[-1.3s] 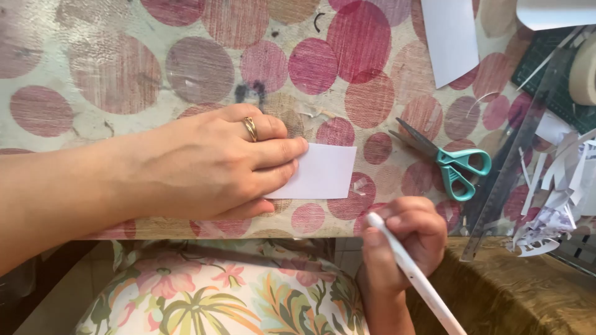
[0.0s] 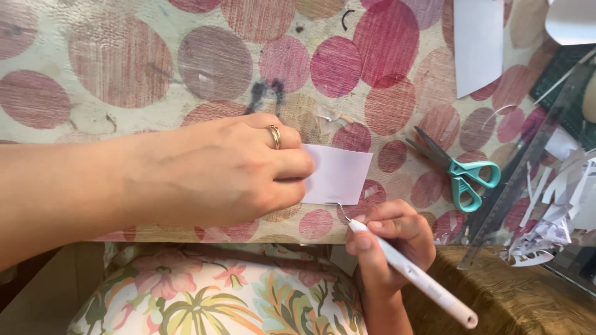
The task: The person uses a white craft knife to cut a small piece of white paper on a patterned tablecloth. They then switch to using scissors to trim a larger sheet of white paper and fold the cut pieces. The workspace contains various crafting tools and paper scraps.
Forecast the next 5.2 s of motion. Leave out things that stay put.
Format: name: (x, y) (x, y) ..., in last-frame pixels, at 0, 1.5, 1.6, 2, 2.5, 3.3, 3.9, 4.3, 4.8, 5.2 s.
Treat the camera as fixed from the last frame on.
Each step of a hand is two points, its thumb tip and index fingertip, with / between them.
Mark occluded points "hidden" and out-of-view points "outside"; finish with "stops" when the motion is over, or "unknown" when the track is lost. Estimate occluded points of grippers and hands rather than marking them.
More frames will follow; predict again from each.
white hooked craft tool: (408, 269) (400, 292) (409, 292) (417, 288) (420, 278) (401, 266) (399, 265) (402, 264) (399, 266) (405, 264)
left hand: (283, 189)/(279, 186) (301, 245)/(285, 239) (300, 244)/(278, 241) (282, 288)/(258, 278) (293, 275)/(291, 268) (287, 217)/(302, 204) stops
right hand: (359, 231)/(375, 235) (344, 265)/(359, 259) (357, 260)/(369, 258) (377, 242)/(398, 242) (368, 230)/(390, 233) (345, 221)/(364, 225) (343, 219)/(363, 225) (346, 221)/(365, 225) (344, 221)/(363, 226) (349, 220)/(367, 226)

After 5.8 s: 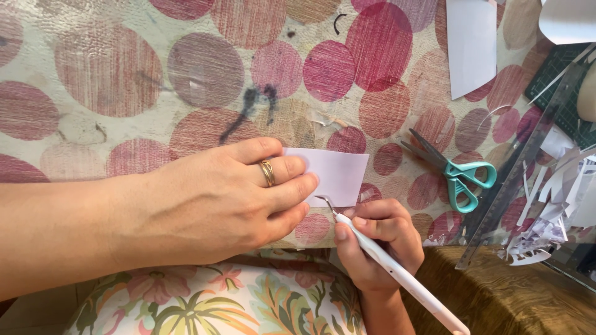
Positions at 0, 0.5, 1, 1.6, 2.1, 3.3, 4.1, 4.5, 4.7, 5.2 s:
white hooked craft tool: (397, 271) (439, 272) (424, 290) (424, 293) (374, 321) (405, 289) (383, 273) (377, 270) stops
small white paper piece: (324, 177) (325, 178) (323, 178) (321, 180) (312, 183) (321, 174) stops
left hand: (280, 225)/(300, 208) (280, 228)/(292, 212) (280, 222)/(294, 212) (282, 223)/(295, 211) (299, 262)/(276, 255) (270, 224)/(309, 211) (266, 224)/(300, 208) stops
right hand: (339, 224)/(360, 231) (416, 248)/(425, 246) (383, 245)/(400, 252) (382, 242)/(400, 250) (321, 310)/(344, 291) (359, 241)/(384, 246) (336, 223)/(358, 235) (332, 222)/(354, 234) stops

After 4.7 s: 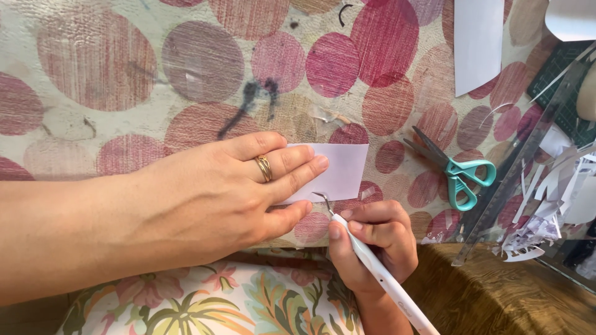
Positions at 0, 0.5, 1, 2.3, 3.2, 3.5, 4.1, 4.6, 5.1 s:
white hooked craft tool: (380, 273) (381, 273) (381, 272) (398, 267) (399, 268) (409, 266) (427, 229) stops
left hand: (268, 228)/(300, 207) (269, 227)/(301, 207) (268, 228)/(302, 207) (266, 228)/(302, 207) (264, 228)/(300, 207) (272, 227)/(285, 211) (255, 224)/(269, 212) (255, 224)/(267, 213) (249, 230)/(267, 214)
right hand: (335, 223)/(356, 237) (335, 223)/(356, 235) (335, 222)/(355, 235) (338, 218)/(359, 226) (341, 218)/(361, 226) (348, 224)/(370, 225) (352, 209)/(364, 203) stops

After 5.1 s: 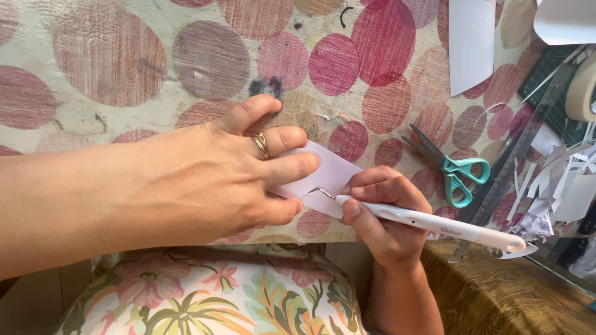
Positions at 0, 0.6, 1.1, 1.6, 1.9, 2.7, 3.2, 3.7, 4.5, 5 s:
left hand: (253, 225)/(270, 208) (254, 226)/(274, 208) (257, 223)/(271, 209) (251, 228)/(272, 209) (251, 228)/(272, 208) (260, 218)/(272, 208) (256, 226)/(275, 209) (269, 214)/(282, 208) (271, 210)/(294, 194) (272, 212)/(294, 194)

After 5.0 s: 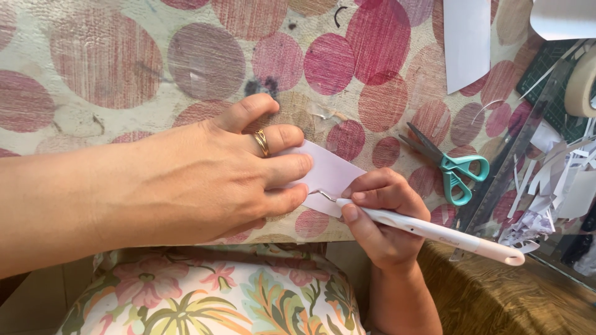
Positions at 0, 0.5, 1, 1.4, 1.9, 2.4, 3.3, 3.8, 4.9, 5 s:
white hooked craft tool: (422, 229) (417, 247) (415, 258) (416, 250) (416, 249) (410, 259) (340, 266) (365, 281) (402, 256) (401, 256)
right hand: (346, 206)/(360, 204) (340, 210)/(359, 213) (344, 217)/(361, 219) (344, 214)/(360, 216) (342, 214)/(359, 215) (342, 219)/(361, 222) (317, 230)/(331, 247) (326, 238)/(339, 246) (337, 216)/(355, 221) (336, 218)/(356, 221)

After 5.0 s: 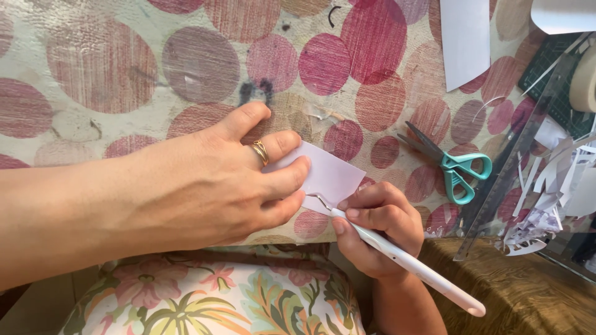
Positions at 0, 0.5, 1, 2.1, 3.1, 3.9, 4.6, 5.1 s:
white hooked craft tool: (401, 257) (401, 258) (408, 253) (390, 268) (402, 252) (416, 247) (415, 254) (409, 253)
left hand: (266, 211)/(292, 195) (266, 214)/(294, 198) (265, 218)/(290, 204) (261, 215)/(289, 203) (258, 223)/(282, 210) (259, 235)/(296, 217) (263, 228)/(291, 212) (259, 230)/(293, 214)
right hand: (335, 219)/(355, 222) (335, 217)/(355, 223) (340, 216)/(362, 221) (329, 225)/(350, 228) (339, 217)/(360, 222) (351, 219)/(370, 220) (349, 218)/(369, 219) (340, 221)/(361, 216)

